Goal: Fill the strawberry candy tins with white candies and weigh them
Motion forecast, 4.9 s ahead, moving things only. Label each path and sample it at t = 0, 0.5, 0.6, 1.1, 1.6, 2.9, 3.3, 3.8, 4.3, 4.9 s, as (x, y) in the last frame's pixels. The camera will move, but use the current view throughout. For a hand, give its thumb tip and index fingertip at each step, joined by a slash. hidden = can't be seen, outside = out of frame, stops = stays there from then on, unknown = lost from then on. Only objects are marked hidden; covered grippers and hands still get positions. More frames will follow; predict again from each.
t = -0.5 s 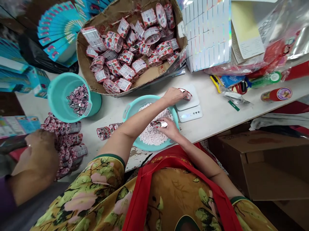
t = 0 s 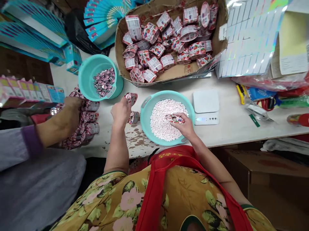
strawberry candy tin: (130, 98) (137, 105) stops
strawberry candy tin: (175, 119) (207, 101) (208, 102) (205, 103) (205, 103) (205, 103) (207, 105) (206, 104) (139, 115) (132, 126)
left hand: (130, 103)/(127, 103) (136, 99)/(137, 106) (142, 95)/(142, 103) (191, 106)/(193, 106) (199, 101)/(200, 103) (193, 101)/(195, 101) (202, 103)/(206, 102) (206, 100)/(206, 100) (141, 121)/(140, 125) (152, 122)/(152, 122)
right hand: (170, 124)/(172, 116) (203, 103)/(209, 99) (205, 104)/(212, 98) (229, 124)/(231, 123) (228, 131)/(229, 129) (225, 128)/(227, 126) (225, 127)/(227, 126) (225, 125)/(227, 124) (212, 89)/(217, 84) (145, 76)/(151, 74)

